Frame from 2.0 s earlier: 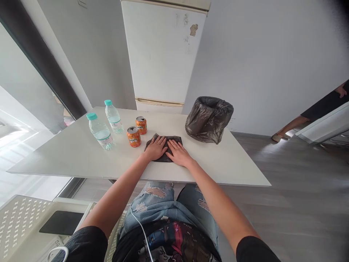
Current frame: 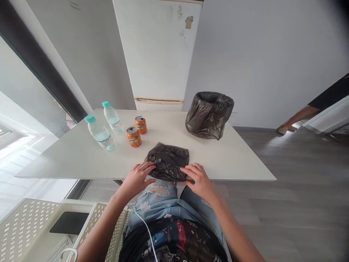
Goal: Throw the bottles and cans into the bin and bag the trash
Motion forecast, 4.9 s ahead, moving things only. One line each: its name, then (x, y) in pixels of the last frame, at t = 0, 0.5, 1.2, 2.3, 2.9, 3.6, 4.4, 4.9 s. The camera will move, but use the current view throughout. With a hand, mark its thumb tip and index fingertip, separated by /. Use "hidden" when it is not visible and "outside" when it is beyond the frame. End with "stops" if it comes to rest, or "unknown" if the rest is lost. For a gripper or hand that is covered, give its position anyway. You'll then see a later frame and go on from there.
folded black trash bag: (167, 162) (174, 160) (171, 155) (170, 157) (170, 158) (171, 159) (174, 170) (173, 175)
left hand: (153, 178)/(157, 169) (159, 153)/(160, 151) (177, 165)/(177, 153) (177, 159)/(181, 150) (176, 161)/(180, 151) (161, 155)/(163, 146) (164, 179)/(169, 172) (161, 176)/(167, 174)
right hand: (186, 179)/(179, 170) (189, 160)/(188, 154) (175, 161)/(173, 150) (178, 160)/(179, 150) (181, 160)/(183, 150) (181, 163)/(185, 151) (190, 177)/(186, 173) (188, 180)/(176, 177)

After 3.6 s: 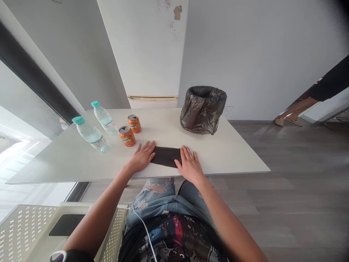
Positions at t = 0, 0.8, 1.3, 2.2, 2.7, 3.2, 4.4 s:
folded black trash bag: (166, 156) (170, 167) (169, 172) (169, 155) (168, 153) (168, 152) (167, 157)
left hand: (156, 153)/(158, 144) (160, 177)/(165, 170) (156, 174)/(163, 172) (165, 162)/(167, 149) (167, 164)/(170, 151) (167, 164)/(168, 152) (147, 153)/(150, 151)
right hand: (176, 159)/(181, 148) (185, 173)/(181, 169) (184, 177)/(171, 174) (177, 152)/(174, 145) (166, 156)/(166, 147) (168, 156)/(167, 147) (161, 158)/(159, 149)

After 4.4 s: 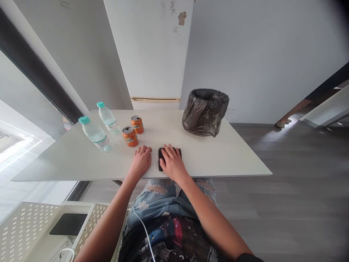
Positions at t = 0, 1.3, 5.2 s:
folded black trash bag: (169, 159) (231, 151) (197, 122)
clear plastic bottle with teal cap: (109, 119) (109, 119) (144, 45)
right hand: (162, 159)/(161, 150) (226, 152)/(227, 140) (169, 42)/(168, 33)

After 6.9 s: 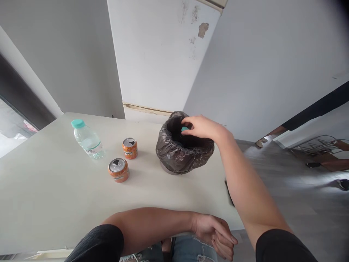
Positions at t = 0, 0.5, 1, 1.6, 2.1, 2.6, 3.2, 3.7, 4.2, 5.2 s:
clear plastic bottle with teal cap: (88, 140) (88, 140) (88, 140) (88, 140) (88, 140) (89, 137) (209, 106) (190, 139) stops
left hand: (241, 246)/(217, 229) (244, 243)/(217, 230) (241, 246)/(216, 231) (240, 247)/(215, 231) (239, 253)/(217, 236) (240, 254)/(217, 235) (243, 252)/(215, 233) stops
right hand: (184, 132)/(182, 126) (193, 117)/(191, 118) (188, 123)/(187, 122) (181, 111)/(179, 123) (109, 121)/(101, 112) (93, 120)/(81, 121) (238, 86)/(237, 75) (192, 136)/(192, 133) (196, 125)/(196, 119) (195, 116)/(194, 112)

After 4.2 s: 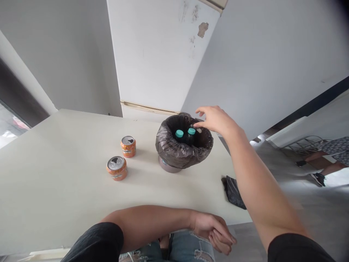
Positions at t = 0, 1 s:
right hand: (194, 124)/(194, 118) (194, 115)/(193, 111)

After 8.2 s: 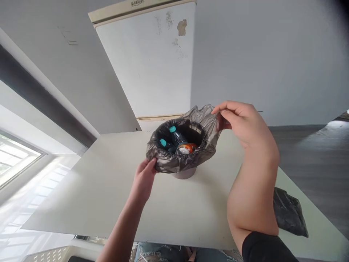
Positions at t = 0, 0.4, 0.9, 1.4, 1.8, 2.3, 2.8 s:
dark plastic bin liner: (183, 145) (179, 137) (178, 141) (170, 130) (175, 131) (179, 133) (179, 133)
left hand: (154, 157)/(156, 162) (126, 133)/(117, 131) (145, 146)/(145, 128) (126, 118)/(126, 117) (122, 121)/(123, 115) (154, 134)/(153, 129) (141, 116)/(140, 121)
right hand: (220, 110)/(214, 114) (230, 117)/(222, 119) (221, 129)/(220, 109) (228, 107)/(233, 111) (238, 115)/(239, 98) (215, 140)/(216, 140) (216, 115)/(215, 116)

